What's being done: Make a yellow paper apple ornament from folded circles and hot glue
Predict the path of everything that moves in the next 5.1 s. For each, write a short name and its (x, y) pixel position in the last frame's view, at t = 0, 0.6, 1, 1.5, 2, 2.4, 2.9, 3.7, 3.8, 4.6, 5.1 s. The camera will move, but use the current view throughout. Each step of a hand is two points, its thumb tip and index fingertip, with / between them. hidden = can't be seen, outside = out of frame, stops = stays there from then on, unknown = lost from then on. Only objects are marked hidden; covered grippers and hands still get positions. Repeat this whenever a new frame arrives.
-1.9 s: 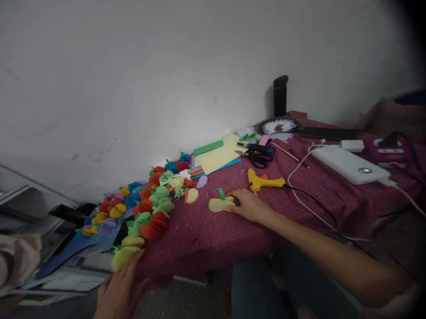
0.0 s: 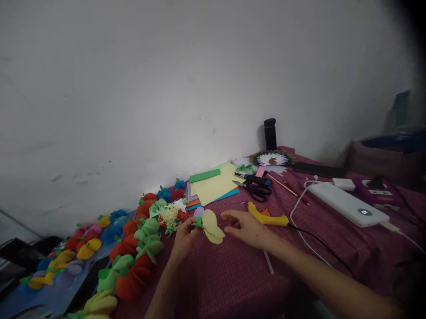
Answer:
left hand: (202, 225)/(204, 224) (205, 222)/(207, 221) (206, 224)/(207, 225) (208, 227)/(208, 220) (216, 234)/(209, 221) (219, 233)/(211, 220) (221, 235)/(212, 217) (221, 233)/(210, 214) (221, 233)/(211, 214) (218, 232)/(214, 218) (221, 235)/(213, 215)
right hand: (228, 229)/(221, 219) (216, 240)/(209, 207) (222, 226)/(218, 222) (222, 222)/(222, 226) stops

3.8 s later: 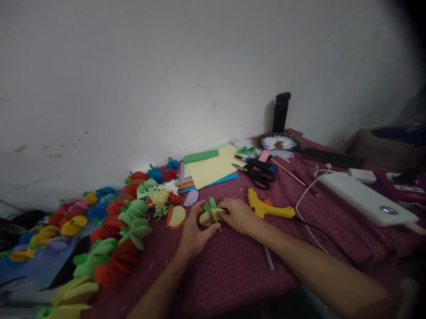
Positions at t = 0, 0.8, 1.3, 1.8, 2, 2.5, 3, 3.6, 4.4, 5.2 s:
pale yellow paper apple with green stem: (212, 215) (214, 213) (215, 213) (216, 213) (216, 212) (215, 211) (210, 209) stops
left hand: (217, 224)/(206, 202) (213, 223)/(209, 206) (217, 226)/(208, 203) (212, 222)/(207, 203) (208, 221)/(204, 203) (206, 219)/(205, 211) (202, 217)/(207, 220) (209, 221)/(209, 221) (207, 219)/(208, 219) (203, 214)/(205, 217)
right hand: (220, 214)/(218, 215) (223, 211)/(223, 216) (222, 212)/(220, 215) (223, 211)/(220, 209) (223, 211)/(221, 209) (224, 210)/(218, 207) (223, 209)/(220, 202) (212, 217)/(216, 222) (218, 209)/(222, 216) (218, 206)/(222, 215)

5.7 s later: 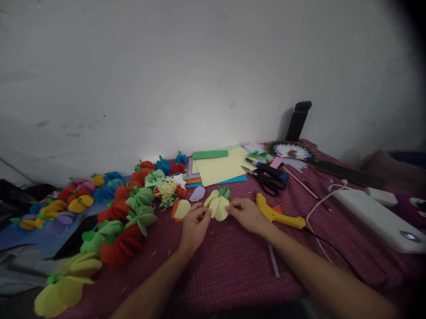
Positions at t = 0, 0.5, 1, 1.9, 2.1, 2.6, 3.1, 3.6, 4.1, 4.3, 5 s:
left hand: (211, 210)/(214, 211) (218, 217)/(215, 208) (211, 214)/(213, 212) (214, 214)/(216, 213) (214, 214)/(216, 213) (214, 215)/(216, 213) (217, 215)/(217, 212) stops
right hand: (228, 207)/(232, 216) (227, 209)/(230, 217) (226, 211)/(224, 217) (222, 216)/(225, 217) (221, 219)/(226, 217) (221, 220)/(224, 214) (222, 218)/(225, 215) (223, 211)/(224, 214) stops

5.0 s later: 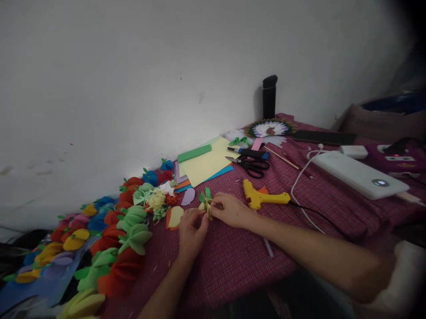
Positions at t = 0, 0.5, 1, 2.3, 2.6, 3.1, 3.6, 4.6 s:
left hand: (207, 216)/(208, 214) (209, 217)/(208, 214) (205, 215)/(205, 216) (201, 215)/(199, 208) (202, 214)/(203, 211) (201, 214)/(200, 208) (199, 213)/(198, 209) (202, 214)/(201, 214)
right hand: (212, 209)/(214, 215) (212, 209)/(214, 214) (214, 208)/(215, 212) (209, 211)/(208, 208) (209, 215)/(210, 210) (210, 212)/(209, 208) stops

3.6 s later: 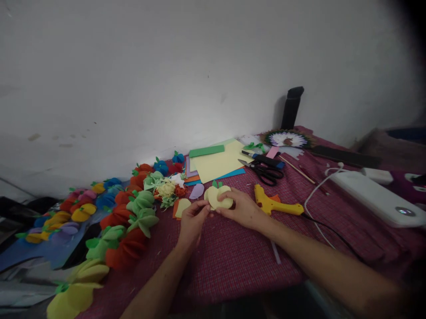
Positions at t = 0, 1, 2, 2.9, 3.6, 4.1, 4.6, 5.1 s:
pale yellow paper apple with green stem: (218, 197) (216, 197) (215, 198) (213, 204) (212, 204) (212, 205) (212, 202) (212, 200)
left hand: (211, 207)/(209, 203) (213, 209)/(212, 208) (219, 212)/(217, 216) (210, 205)/(214, 208) (206, 204)/(212, 205) (212, 209)/(213, 211) (213, 210)/(213, 204) (214, 212)/(211, 199)
right hand: (220, 209)/(219, 200) (221, 211)/(219, 202) (221, 205)/(222, 204) (219, 210)/(220, 212) (218, 212)/(219, 214) (220, 211)/(221, 214) (221, 208)/(223, 215) (221, 209)/(220, 212)

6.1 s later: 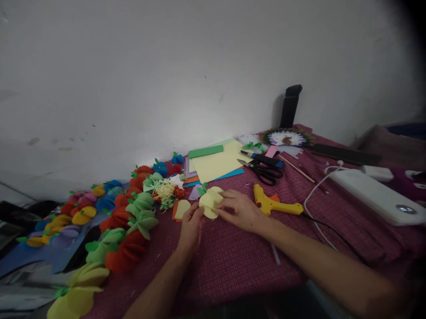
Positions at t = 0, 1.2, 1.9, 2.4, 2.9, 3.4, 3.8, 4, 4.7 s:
left hand: (207, 207)/(210, 205) (207, 208)/(208, 218) (206, 207)/(208, 217) (205, 207)/(209, 214) (217, 212)/(210, 203) (213, 212)/(205, 202) (211, 211)/(204, 202) (211, 210)/(204, 202) (211, 210)/(202, 199)
right hand: (218, 211)/(220, 214) (218, 211)/(216, 211) (218, 208)/(217, 211) (220, 200)/(217, 204) (219, 201)/(216, 204) (219, 200)/(216, 204) (219, 201)/(216, 204) (218, 202)/(215, 205) (220, 202)/(219, 205)

